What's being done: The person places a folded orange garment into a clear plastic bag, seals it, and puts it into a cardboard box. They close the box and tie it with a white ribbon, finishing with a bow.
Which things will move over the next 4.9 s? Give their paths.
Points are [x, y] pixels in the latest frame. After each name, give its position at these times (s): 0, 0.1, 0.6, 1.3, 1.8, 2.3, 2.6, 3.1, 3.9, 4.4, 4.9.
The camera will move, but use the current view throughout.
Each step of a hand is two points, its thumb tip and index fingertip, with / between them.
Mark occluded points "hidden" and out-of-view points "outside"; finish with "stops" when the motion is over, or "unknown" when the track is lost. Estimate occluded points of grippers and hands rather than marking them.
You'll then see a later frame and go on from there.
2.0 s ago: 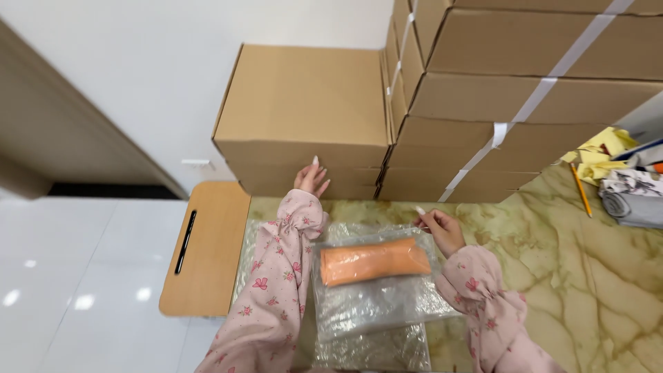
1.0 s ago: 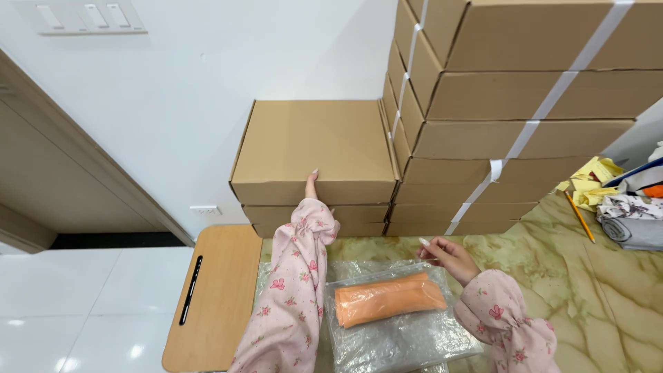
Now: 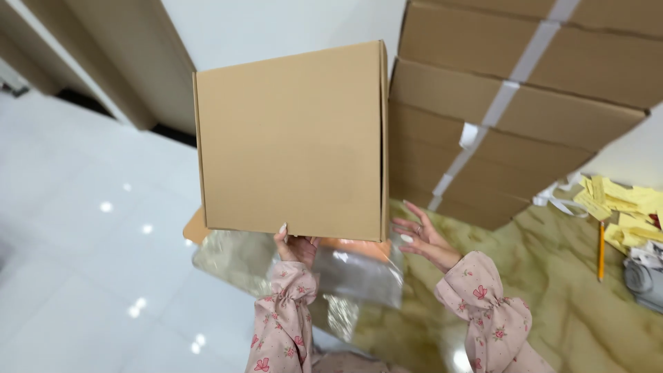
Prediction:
brown cardboard mailer box: [292, 143] [298, 160] [366, 223] [488, 269] [510, 281] [496, 279] [487, 272] [489, 268] [548, 321] [550, 278] [531, 247]
left hand: [283, 225]/[294, 219] [299, 246]/[308, 238] [349, 308]/[352, 301] [392, 293]/[391, 296] [413, 294]/[397, 299] [415, 303]/[391, 302] [404, 300]/[384, 296] [411, 307]/[395, 309] [459, 260]/[462, 284] [440, 173]/[460, 177] [458, 124]/[470, 127]
right hand: [406, 242]/[408, 204] [423, 259]/[422, 216] [488, 322]/[477, 275] [580, 350]/[572, 333] outside/[614, 356] [613, 372]/[594, 366] [592, 363]/[583, 361] [588, 367]/[591, 366] outside outside outside

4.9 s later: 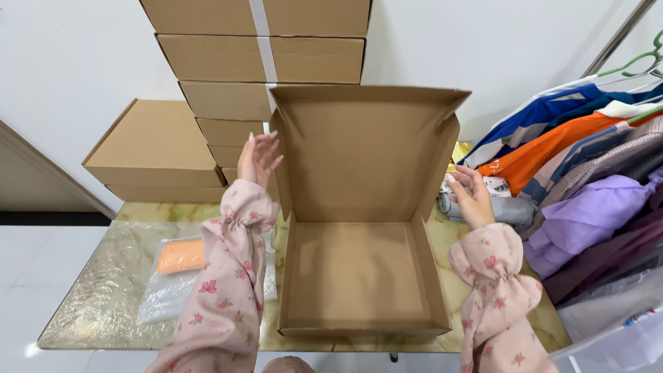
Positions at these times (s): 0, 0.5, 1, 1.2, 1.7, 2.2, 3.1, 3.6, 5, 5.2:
brown cardboard mailer box: [360, 218] [360, 218] [355, 229] [354, 236] stops
clear plastic bag with orange garment: [179, 271] [179, 271] [179, 271] [179, 271] [179, 271] [179, 271] [169, 264] [129, 274] [356, 290] [345, 320]
left hand: [252, 136]/[267, 136] [284, 176]/[284, 170] [269, 178]/[276, 169] [273, 178]/[279, 174] [259, 199]/[262, 195] [187, 265]/[180, 275] [177, 269]/[174, 280] [143, 285]/[145, 289] [294, 255]/[293, 249] [289, 239]/[282, 228]
right hand: [450, 180]/[458, 166] [428, 178]/[439, 168] [441, 189]/[446, 172] [429, 185]/[434, 176] [411, 202]/[414, 194] [283, 241]/[300, 255] [280, 255]/[290, 265] [265, 258]/[266, 261] [419, 265]/[419, 258] [423, 258]/[432, 252]

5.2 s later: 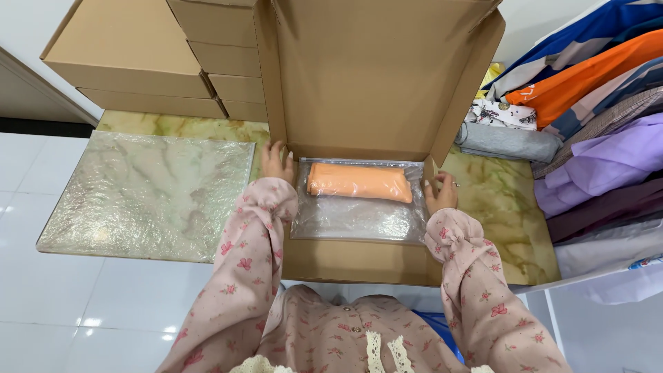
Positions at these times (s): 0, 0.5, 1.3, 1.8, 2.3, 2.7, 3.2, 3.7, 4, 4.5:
brown cardboard mailer box: [363, 150] [366, 150] [366, 175] [361, 201] [350, 169] [352, 179] [354, 182] [354, 180] [355, 180] [354, 169]
left hand: [290, 154]/[282, 141] [293, 165]/[289, 153] [244, 173]/[240, 162] [217, 217]/[255, 175] [258, 197]/[274, 200] [281, 218]/[284, 211] [284, 212]/[280, 198] [284, 210]/[277, 200] [282, 213]/[279, 202] [286, 204]/[282, 197]
right hand: [427, 183]/[437, 177] [440, 175]/[445, 165] [470, 187]/[513, 134] [500, 224]/[488, 191] [441, 224]/[430, 214] [424, 262]/[422, 227] [403, 229]/[414, 204] [403, 228]/[413, 206] [387, 247]/[412, 203] [390, 236]/[411, 208]

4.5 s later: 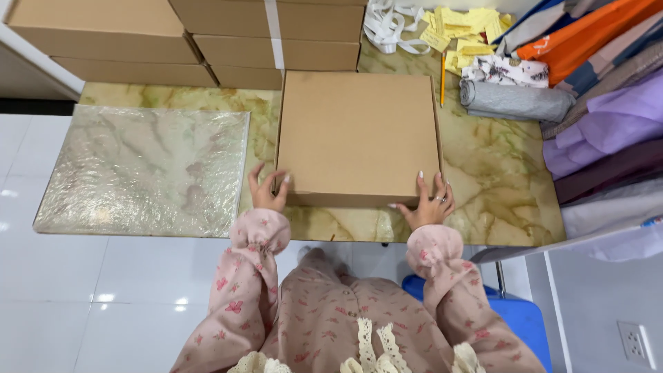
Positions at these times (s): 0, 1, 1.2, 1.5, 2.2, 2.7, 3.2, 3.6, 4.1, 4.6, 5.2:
white ribbon: [397, 29] [397, 29] [397, 29] [397, 29] outside [427, 78] [399, 113] [345, 141] [373, 169] [385, 180] [394, 219]
left hand: [288, 178]/[283, 171] [382, 96]/[383, 86] [383, 94]/[381, 83] [378, 90]/[376, 78] [382, 87]/[375, 70] [404, 78]/[408, 76] [370, 114]/[372, 118] [334, 138]/[342, 146] [312, 147]/[319, 157] [336, 173]/[343, 181] [328, 238]/[330, 246]
right hand: [397, 207]/[419, 176] [477, 123]/[476, 120] [470, 100]/[468, 97] [426, 75]/[424, 70] [431, 32]/[434, 24] [488, 64]/[484, 60] [491, 99]/[494, 97] [350, 159]/[346, 127] [409, 191]/[403, 179] [462, 190]/[465, 180] [456, 171]/[450, 163]

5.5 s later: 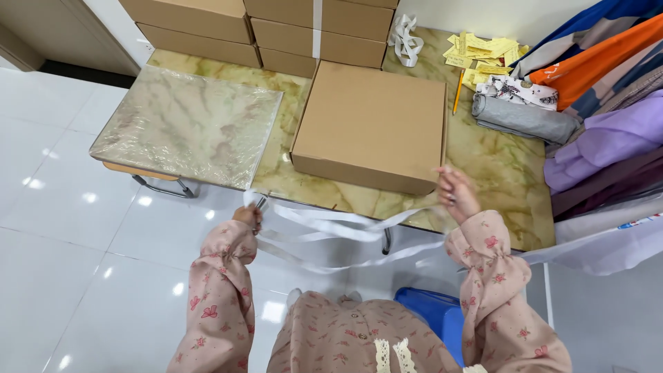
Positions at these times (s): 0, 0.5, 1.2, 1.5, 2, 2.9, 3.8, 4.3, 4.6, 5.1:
white ribbon: [342, 223] [357, 197] [380, 201] [387, 212] [393, 199] [396, 201] [378, 198] [370, 188] [361, 180] [358, 143]
left hand: [254, 201]/[261, 211] [361, 205]/[361, 202] [358, 220]/[359, 220] [362, 181]/[374, 173] [376, 190]/[375, 198] [350, 186]/[349, 194] [326, 172]/[322, 179] [309, 164]/[306, 168] [294, 157]/[291, 165] [292, 123]/[287, 129]
right hand: [445, 169]/[438, 168] [369, 191]/[363, 195] [409, 165]/[395, 161] [382, 194]/[368, 214] [404, 205]/[402, 218] [444, 211]/[442, 221] [435, 199]/[437, 207] [439, 202]/[440, 210] [435, 191]/[437, 199] [426, 146]/[435, 154]

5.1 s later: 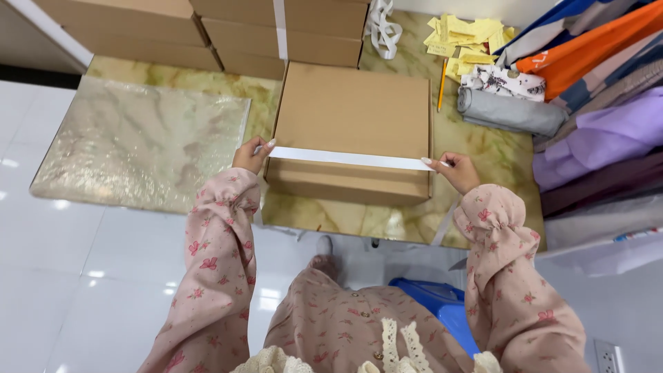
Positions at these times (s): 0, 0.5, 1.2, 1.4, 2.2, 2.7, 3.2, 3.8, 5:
brown cardboard mailer box: [352, 130] [352, 130] [352, 130] [352, 130] [355, 144] [359, 126] [351, 113] [369, 83] [369, 83]
white ribbon: [350, 159] [350, 131] [348, 142] [349, 141] [356, 133] [354, 96] [429, 174] [411, 142] [359, 125]
left hand: [273, 141]/[269, 148] [276, 117]/[270, 117] [270, 126]/[270, 134] [269, 124]/[271, 132] [267, 125]/[268, 129] [250, 130]/[255, 135] [249, 126]/[257, 128] [292, 119]/[288, 117] [363, 121]/[364, 121]
right hand: [427, 161]/[436, 170] [420, 138]/[431, 145] [421, 150]/[421, 157] [422, 153]/[420, 159] [432, 154]/[426, 150] [439, 144]/[431, 143] [437, 140]/[432, 140] [419, 130]/[417, 124] [384, 117]/[384, 122]

